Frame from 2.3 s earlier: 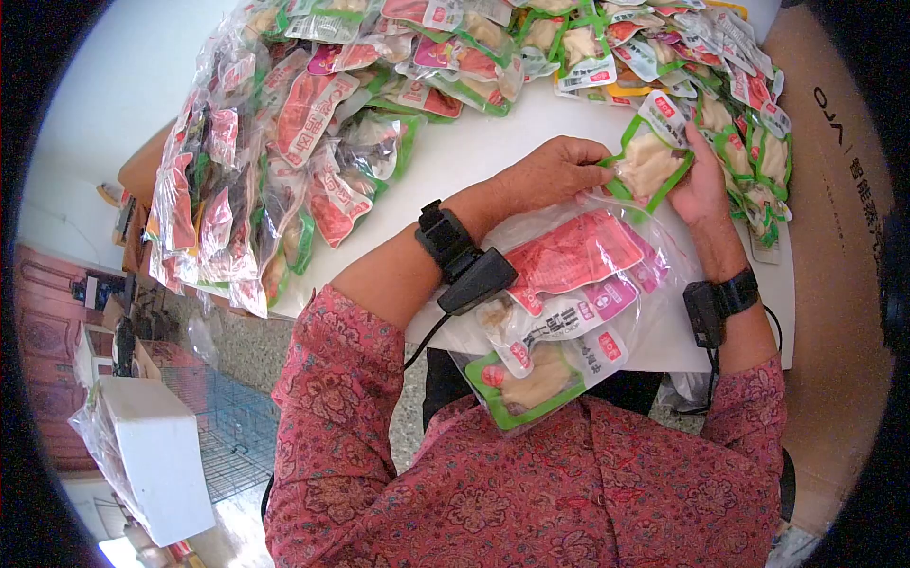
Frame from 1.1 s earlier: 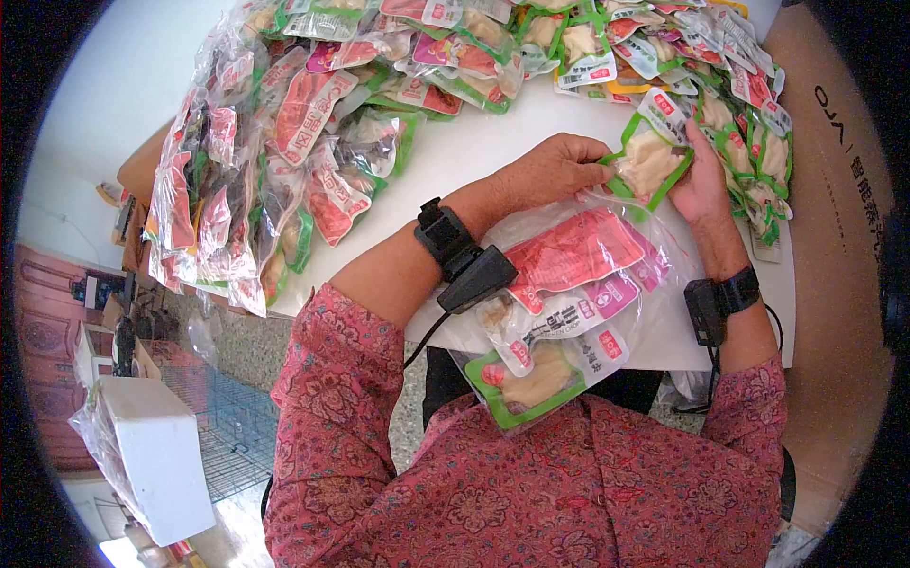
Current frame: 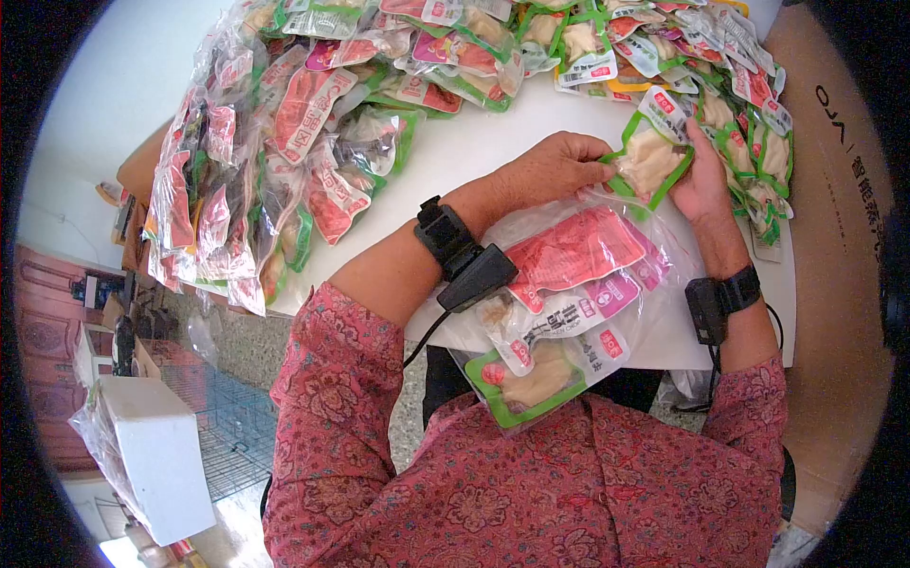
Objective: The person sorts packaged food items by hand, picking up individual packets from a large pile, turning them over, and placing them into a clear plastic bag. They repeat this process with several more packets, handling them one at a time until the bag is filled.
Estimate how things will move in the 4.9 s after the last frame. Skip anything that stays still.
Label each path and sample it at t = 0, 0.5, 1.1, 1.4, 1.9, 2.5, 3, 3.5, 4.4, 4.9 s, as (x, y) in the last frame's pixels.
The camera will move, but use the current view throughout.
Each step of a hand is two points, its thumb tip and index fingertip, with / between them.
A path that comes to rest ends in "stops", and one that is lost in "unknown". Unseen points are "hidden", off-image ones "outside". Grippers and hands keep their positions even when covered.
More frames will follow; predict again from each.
green-edged chicken snack packet: (651, 152) (650, 152) (649, 152) (651, 151) (650, 150) (649, 150) (651, 150) (649, 147) (647, 122) (636, 134)
left hand: (612, 175)/(619, 179) (613, 174)/(620, 179) (614, 174)/(619, 181) (614, 175)/(621, 180) (613, 176)/(619, 178) (614, 175)/(621, 180) (613, 177)/(619, 179) (612, 164)/(617, 170) (608, 169)/(629, 134) (610, 155)/(608, 154)

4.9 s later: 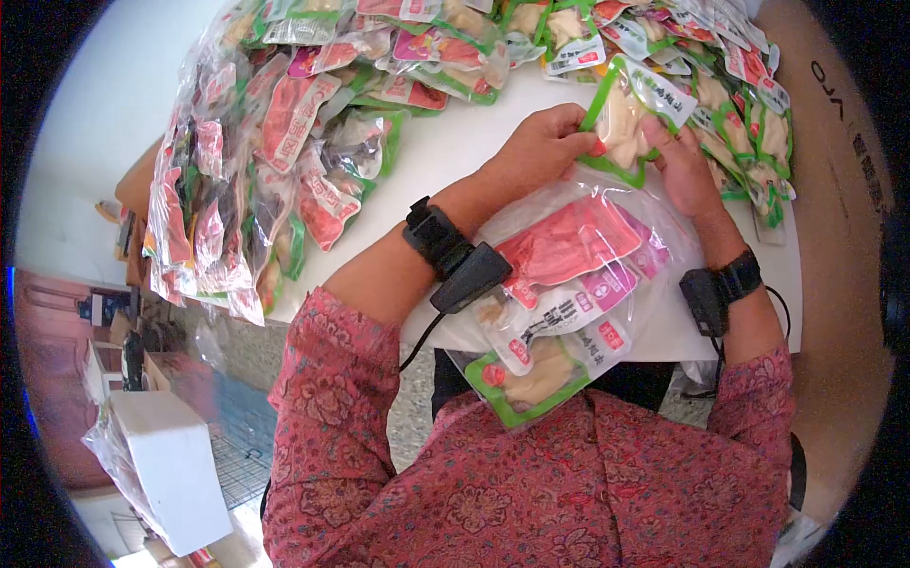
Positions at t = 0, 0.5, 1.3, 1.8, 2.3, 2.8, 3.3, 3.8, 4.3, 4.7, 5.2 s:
green-edged chicken snack packet: (627, 119) (636, 130) (636, 128) (633, 127) (636, 124) (645, 113) (646, 118) (640, 135) (602, 144) (490, 294) (497, 262)
clear plastic bag of snack packets: (563, 297) (566, 289) (564, 294) (563, 290) (562, 291) (563, 287) (564, 288) (557, 279) (557, 277) (558, 287) (557, 236)
left hand: (602, 143)/(600, 141) (595, 142)/(600, 144) (602, 142)/(604, 146) (592, 135)/(596, 139) (592, 132)/(596, 139) (591, 126)/(600, 135) (600, 122)/(596, 142) (575, 131)/(581, 119) (595, 93)/(585, 103) (626, 71)/(607, 80) (544, 78)/(544, 90)
right hand: (654, 116)/(639, 110) (663, 109)/(653, 90) (661, 107)/(650, 83) (661, 109)/(653, 83) (681, 99)/(666, 85) (702, 99)/(687, 88) (697, 99)/(678, 84) (678, 107)/(662, 82) (653, 117)/(629, 90) (607, 167)/(570, 162) (640, 135)/(631, 125)

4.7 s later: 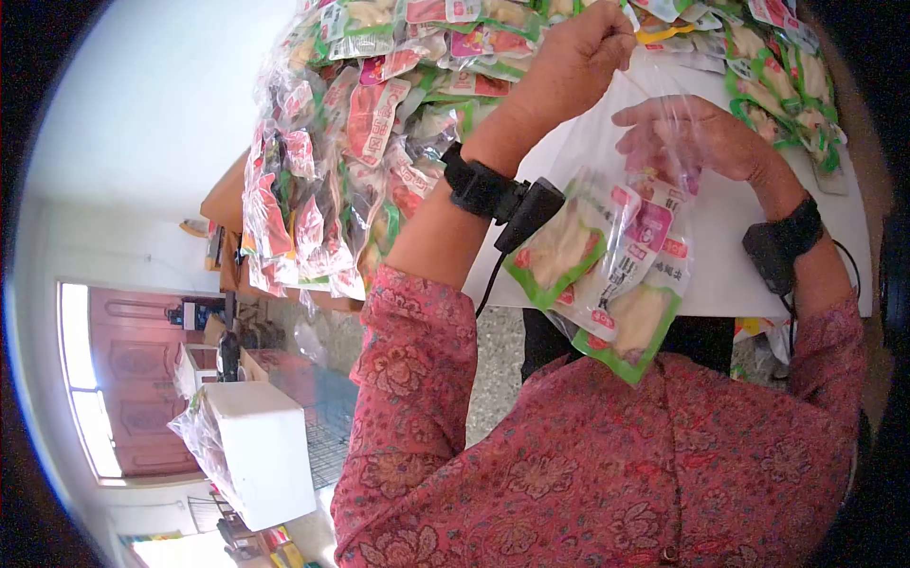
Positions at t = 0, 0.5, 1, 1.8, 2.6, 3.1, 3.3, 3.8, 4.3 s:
green-edged chicken snack packet: (560, 244) (572, 224) (581, 227) (596, 244) (605, 247) (604, 252) stops
clear plastic bag of snack packets: (620, 234) (626, 196) (630, 201) (641, 233) (647, 234) (651, 240) stops
green-edged chicken snack packet: (775, 78) (775, 78) (780, 69) (704, 55) (650, 66) (650, 79) (650, 79) (660, 90) (666, 93)
left hand: (636, 32)/(625, 44) (583, 54)/(587, 64) (589, 57)/(600, 72) (666, 118)/(674, 128) (649, 94)/(656, 104) (645, 88)/(647, 115) (640, 85)/(644, 118) (627, 75)/(636, 106) (634, 75)/(646, 101)
right hand: (650, 123)/(620, 125) (681, 92)/(672, 84) (746, 79)/(767, 53) (759, 26)/(729, 3) (700, 62)/(690, 48) (675, 85)/(664, 66) (672, 85)/(661, 62) (680, 77)/(670, 63) (694, 64)/(679, 67)

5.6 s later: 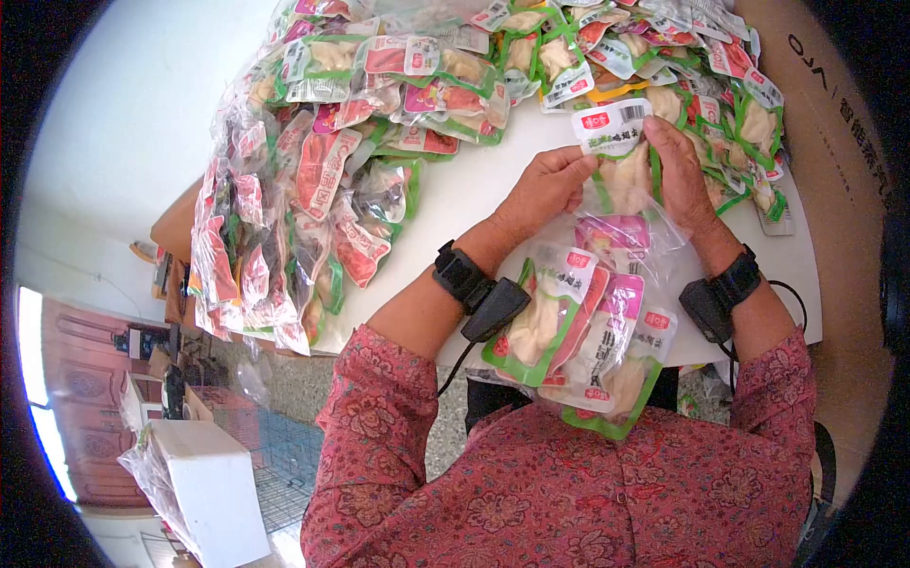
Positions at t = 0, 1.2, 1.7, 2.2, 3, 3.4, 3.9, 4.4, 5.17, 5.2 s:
green-edged chicken snack packet: (620, 158) (620, 157) (620, 157) (620, 157) (618, 158) (619, 157) (620, 157) (626, 161) (624, 137) (625, 137)
left hand: (594, 160)/(603, 175) (598, 175)/(609, 166) (597, 175)/(608, 167) (598, 174)/(609, 169) (593, 160)/(600, 165) (594, 162)/(603, 166) (601, 169)/(604, 182) (605, 191)/(609, 191) (603, 181)/(602, 158) (603, 182)/(601, 158)
right hand: (652, 125)/(637, 119) (649, 145)/(641, 122) (649, 133)/(639, 123) (647, 133)/(639, 125) (645, 129)/(638, 123) (645, 129)/(639, 123) (645, 130)/(637, 126) (647, 134)/(639, 124) (664, 116)/(644, 114) (666, 116)/(646, 113)

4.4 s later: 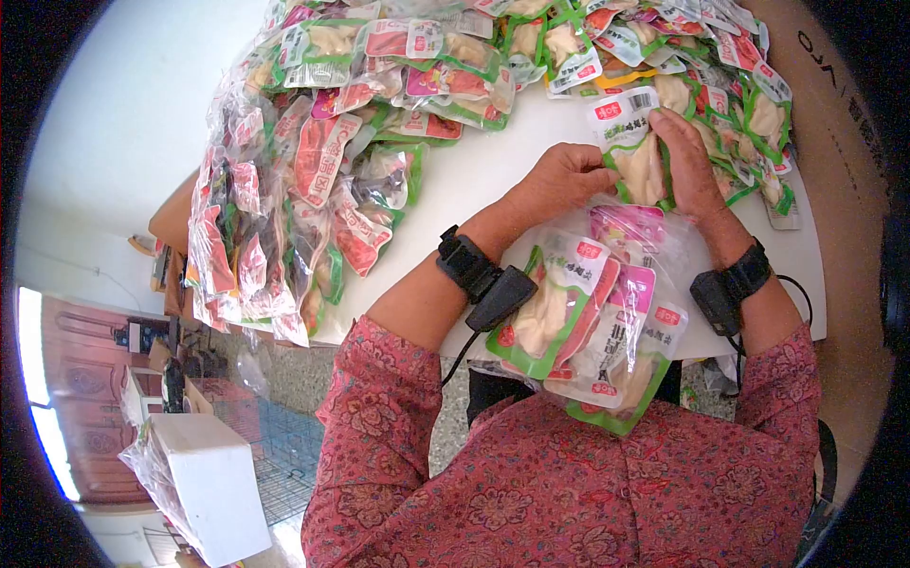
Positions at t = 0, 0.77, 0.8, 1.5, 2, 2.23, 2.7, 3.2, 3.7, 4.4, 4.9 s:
green-edged chicken snack packet: (636, 149) (634, 124) (635, 124) (634, 124) (633, 121) (628, 113) (605, 112) (638, 108) (633, 110) (640, 118) (640, 118)
left hand: (614, 179)/(618, 179) (612, 169)/(611, 145) (612, 169)/(611, 145) (601, 169)/(611, 150) (602, 168)/(613, 150) (590, 152)/(604, 142) (603, 155)/(591, 109) (597, 146)/(590, 128) (605, 146)/(609, 150) (607, 149)/(610, 156) (612, 148)/(612, 158)
right hand: (657, 122)/(648, 112) (675, 104)/(654, 102) (677, 104)/(656, 101) (675, 104)/(654, 99) (675, 105)/(652, 102) (669, 105)/(649, 108) (647, 115)/(623, 102) (653, 115)/(640, 108) (647, 123)/(635, 116) (667, 111)/(648, 97) (651, 137)/(649, 97)

